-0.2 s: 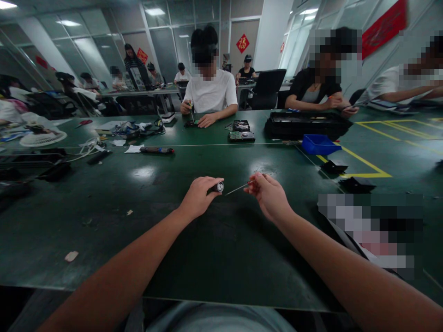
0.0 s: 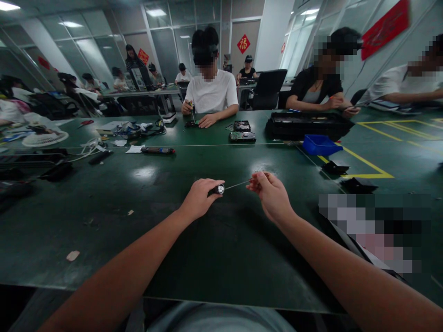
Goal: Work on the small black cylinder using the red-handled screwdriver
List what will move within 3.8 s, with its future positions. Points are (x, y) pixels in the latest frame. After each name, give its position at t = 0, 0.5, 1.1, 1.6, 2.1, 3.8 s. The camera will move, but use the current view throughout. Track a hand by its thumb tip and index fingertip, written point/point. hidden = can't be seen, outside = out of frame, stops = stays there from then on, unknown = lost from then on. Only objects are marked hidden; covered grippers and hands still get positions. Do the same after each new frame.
small black cylinder with silver rim: (219, 189) (219, 192) (215, 186) (208, 186) (211, 200) hidden
small metal insert: (221, 189) (222, 191) (219, 201) (219, 201) (218, 201) hidden
left hand: (220, 194)/(225, 182) (221, 197)/(226, 183) (218, 192)/(220, 180) (219, 186)/(215, 185) (220, 205)/(221, 201) unknown
right hand: (257, 171)/(253, 176) (248, 179)/(244, 182) (246, 182)/(243, 184) stops

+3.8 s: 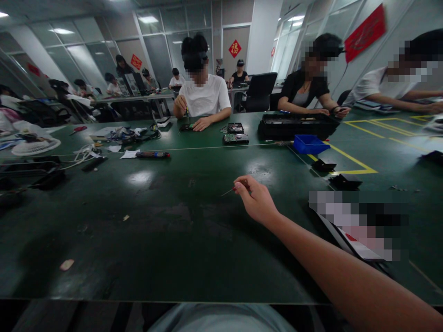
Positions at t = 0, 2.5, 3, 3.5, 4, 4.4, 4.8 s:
small black cylinder with silver rim: hidden hidden hidden hidden (140, 169) (188, 170) (214, 186)

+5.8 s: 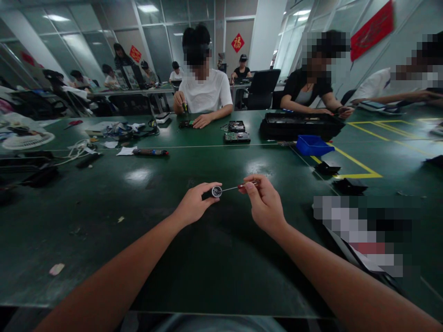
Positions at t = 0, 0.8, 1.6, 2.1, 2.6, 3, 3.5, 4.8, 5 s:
right hand: (247, 183)/(244, 182) (247, 183)/(244, 182) (247, 182)/(244, 181) (245, 181)/(244, 184) (240, 188)/(237, 192) (242, 187)/(236, 189) (250, 177)/(243, 182) stops

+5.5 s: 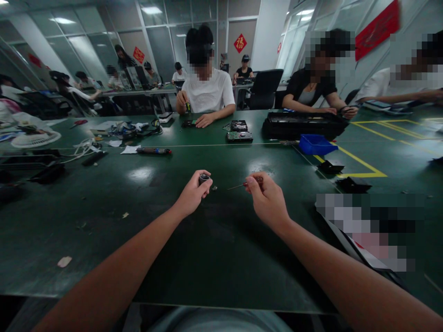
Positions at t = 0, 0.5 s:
small black cylinder with silver rim: (204, 180) (210, 192)
left hand: (210, 180)/(211, 176) (216, 191)/(219, 182)

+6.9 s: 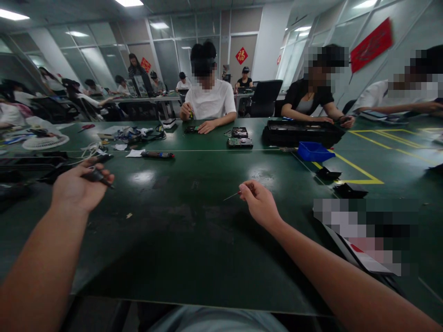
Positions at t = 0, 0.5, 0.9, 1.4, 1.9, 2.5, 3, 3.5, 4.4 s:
small black cylinder with silver rim: (97, 175) (216, 188) (216, 195) stops
left hand: (98, 167)/(95, 162) (215, 197)/(221, 182) (217, 200)/(222, 191) (219, 198)/(223, 187) stops
right hand: (241, 185)/(239, 190) (240, 186)/(237, 189) (240, 187)/(239, 193) (244, 184)/(241, 184) (241, 185)/(238, 186) (239, 186)/(249, 203) (237, 193)/(235, 193) (238, 194)/(232, 193) (249, 179)/(246, 183)

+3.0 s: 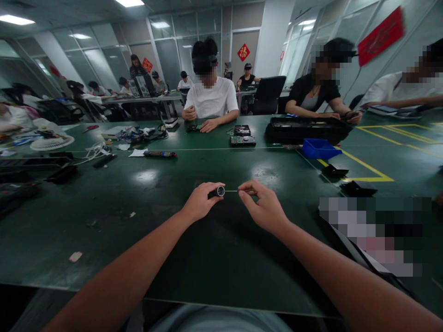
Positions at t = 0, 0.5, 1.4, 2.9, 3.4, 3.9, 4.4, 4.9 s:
right hand: (240, 191)/(238, 192) (241, 193)/(236, 192) (253, 177)/(250, 181) (244, 187)/(239, 192) (253, 176)/(250, 182) (248, 179)/(245, 183) (242, 184)/(243, 188) (243, 185)/(239, 186)

